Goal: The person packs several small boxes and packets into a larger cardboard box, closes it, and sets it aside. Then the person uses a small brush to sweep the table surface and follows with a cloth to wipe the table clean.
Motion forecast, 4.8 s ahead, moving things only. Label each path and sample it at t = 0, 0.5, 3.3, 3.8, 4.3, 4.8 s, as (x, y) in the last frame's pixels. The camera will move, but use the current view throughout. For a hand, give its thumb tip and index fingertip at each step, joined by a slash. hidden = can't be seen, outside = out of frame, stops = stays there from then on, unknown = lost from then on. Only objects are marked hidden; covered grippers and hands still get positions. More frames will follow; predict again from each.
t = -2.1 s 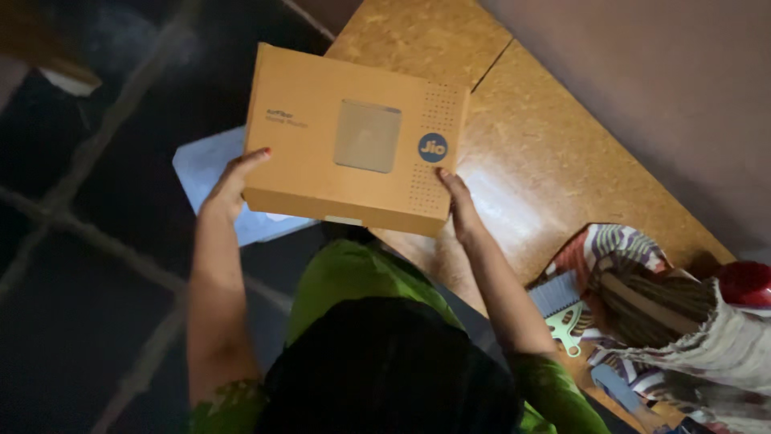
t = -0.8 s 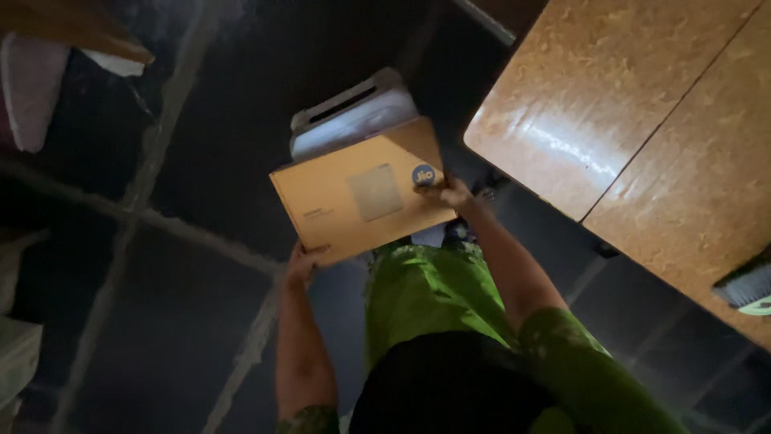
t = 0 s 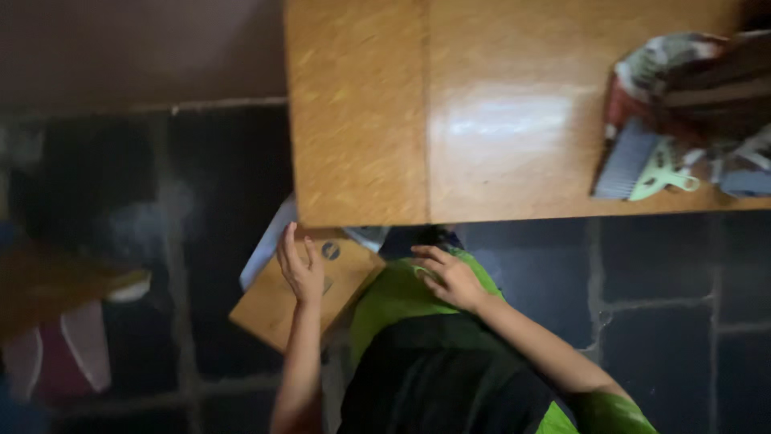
small green brush with grey bristles: (644, 166) (663, 159) outside outside outside outside
left hand: (306, 240)/(290, 224) (468, 137)/(473, 125) (295, 112)/(250, 73) stops
right hand: (424, 279)/(414, 264) (603, 193)/(615, 166) (350, 20)/outside (309, 17)/(299, 16) (320, 23)/(313, 28) outside

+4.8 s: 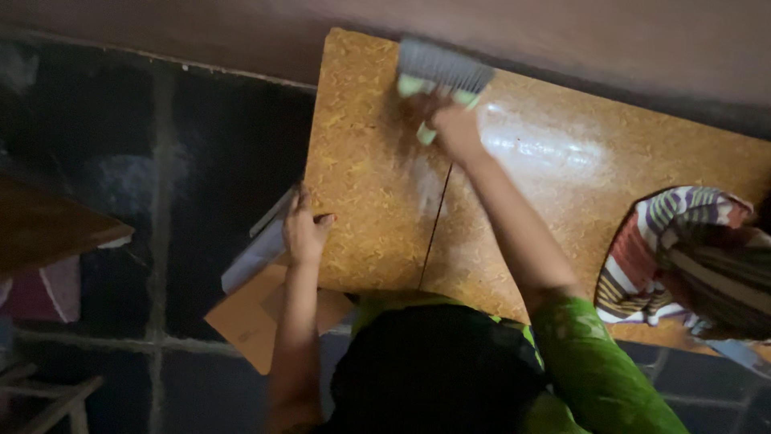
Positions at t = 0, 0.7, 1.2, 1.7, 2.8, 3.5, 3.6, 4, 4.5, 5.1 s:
small green brush with grey bristles: (440, 82) (373, 148) (346, 191) (370, 303) (471, 140) (350, 184) (342, 258) (538, 120) (657, 141) (581, 110)
left hand: (333, 217)/(301, 184) (281, 202)/(280, 189) (272, 207)/(270, 195) (308, 202)/(304, 187) (309, 222)/(285, 204) (283, 216)/(286, 205) (288, 207)/(290, 195) (384, 200)/(387, 175) (416, 189)/(429, 172) (403, 179)/(404, 175)
right hand: (427, 131)/(420, 126) (375, 197)/(358, 180) (394, 220)/(386, 216) (407, 311)/(383, 311) (464, 180)/(450, 153) (374, 231)/(371, 231) (368, 295)/(344, 288) (533, 180)/(508, 156) (644, 170)/(645, 157) (554, 147)/(553, 131)

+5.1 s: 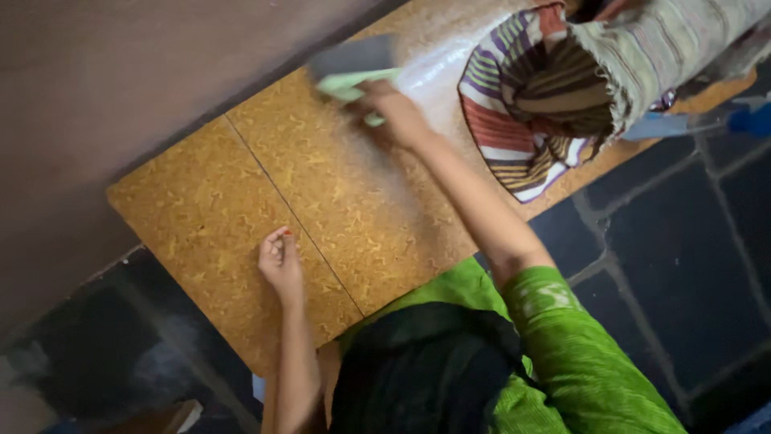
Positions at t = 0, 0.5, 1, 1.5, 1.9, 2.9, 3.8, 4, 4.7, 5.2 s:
small green brush with grey bristles: (355, 76) (497, 252) (405, 272) (506, 198) (504, 212) (461, 245) (371, 241) (283, 265) (326, 97) (270, 199)
left hand: (287, 236)/(287, 230) (345, 201)/(344, 196) (340, 209)/(339, 202) (346, 249)/(343, 243) (370, 253)/(368, 246) (338, 247)/(336, 240) (269, 221)/(269, 212) (253, 221)/(257, 208) (222, 216)/(224, 199) (221, 214)/(217, 201)
right hand: (365, 121)/(351, 110) (525, 286)/(512, 280) (443, 288)/(424, 282) (497, 248)/(488, 227) (500, 259)/(493, 242) (490, 288)/(475, 268) (352, 279)/(344, 258) (330, 291)/(305, 283) (359, 143)/(342, 130) (302, 219)/(282, 214)

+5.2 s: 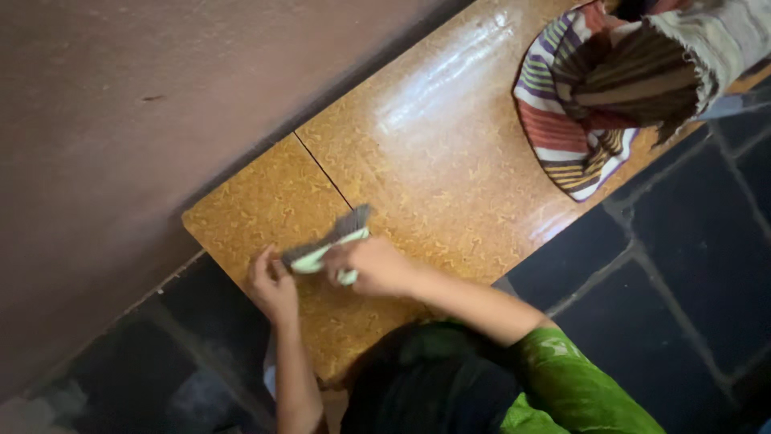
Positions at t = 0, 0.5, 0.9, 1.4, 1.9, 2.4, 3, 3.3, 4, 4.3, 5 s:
small green brush with grey bristles: (328, 248) (311, 180) (403, 74) (249, 170) (398, 66) (284, 248) (283, 236) (324, 360) (346, 331) (369, 199) (356, 213)
left hand: (275, 259)/(272, 246) (293, 267)/(263, 254) (301, 275)/(283, 260) (302, 277)/(283, 264) (301, 276)/(283, 263) (307, 307)/(308, 295) (290, 344)/(317, 323) (289, 349)/(314, 322) (293, 333)/(307, 323) (296, 329)/(313, 348) (291, 331)/(303, 314)
right hand: (358, 268)/(339, 263) (331, 206)/(319, 203) (390, 119)/(379, 106) (282, 185)/(269, 187) (393, 96)/(393, 83) (310, 281)/(306, 283) (323, 263)/(320, 261) (358, 325)/(349, 340) (388, 311)/(370, 321) (392, 231)/(364, 229) (377, 256)/(364, 249)

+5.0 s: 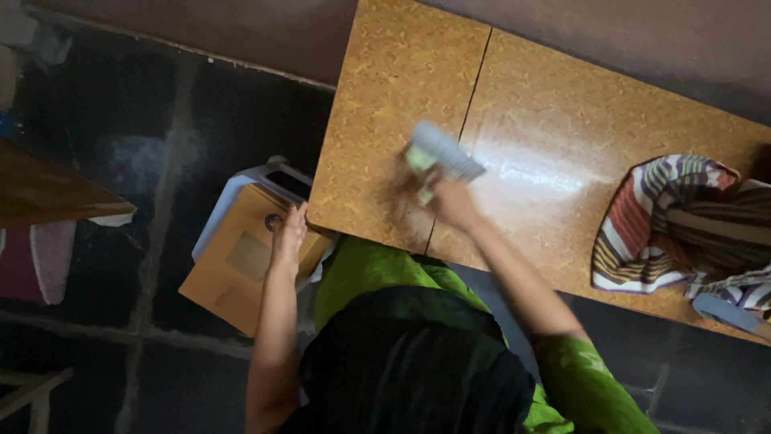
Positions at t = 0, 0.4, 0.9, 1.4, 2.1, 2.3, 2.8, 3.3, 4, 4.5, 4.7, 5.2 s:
small green brush with grey bristles: (438, 158) (380, 156) (347, 247) (411, 188) (355, 242) (358, 183) (356, 205) (413, 103) (439, 157) (544, 98) (460, 82) (376, 169)
left hand: (291, 207)/(305, 203) (278, 208)/(307, 205) (277, 209)/(303, 205) (282, 208)/(310, 211) (265, 215)/(309, 212) (266, 214)/(310, 212) (269, 212)/(310, 212) (278, 205)/(316, 205) (303, 162)/(326, 154) (306, 154)/(325, 144) (307, 158)/(325, 146) (283, 158)/(321, 149)
right hand: (423, 203)/(419, 190) (411, 186)/(394, 183) (364, 281)/(354, 283) (420, 227)/(408, 218) (377, 232)/(380, 237) (394, 186)/(390, 191) (391, 198)/(385, 198) (418, 139)/(410, 128) (431, 190)/(432, 181) (521, 122)/(523, 107) (433, 100)/(432, 96) (376, 213)/(369, 203)

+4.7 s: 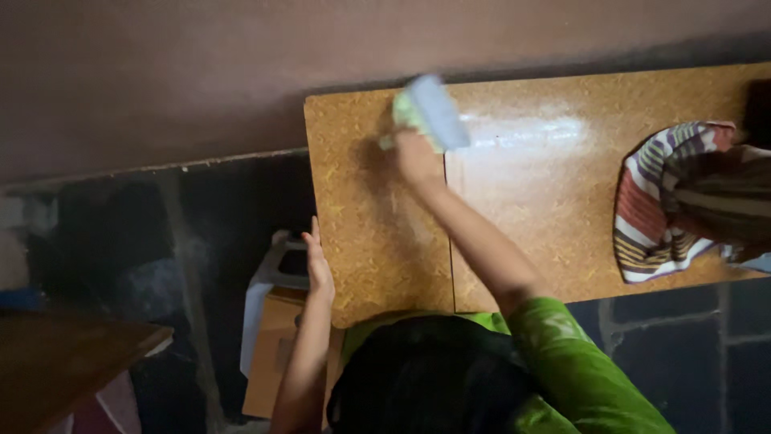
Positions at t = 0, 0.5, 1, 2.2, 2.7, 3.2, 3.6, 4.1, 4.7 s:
small green brush with grey bristles: (424, 116) (369, 224) (436, 197) (464, 272) (515, 266) (592, 249) (604, 188) (620, 148) (648, 101)
left hand: (302, 233)/(317, 213) (282, 237)/(315, 214) (289, 224)/(313, 206) (311, 262)/(318, 245) (402, 256)/(384, 238) (466, 242)/(455, 222) (476, 243)/(466, 220) (478, 243)/(469, 219) (496, 256)/(476, 219)
right hand: (404, 139)/(402, 136) (381, 266)/(372, 258) (442, 237)/(430, 231) (484, 298)/(471, 290) (524, 302)/(513, 294) (575, 282)/(569, 262) (591, 244)/(581, 223) (630, 202)/(621, 188) (646, 145)/(622, 136)

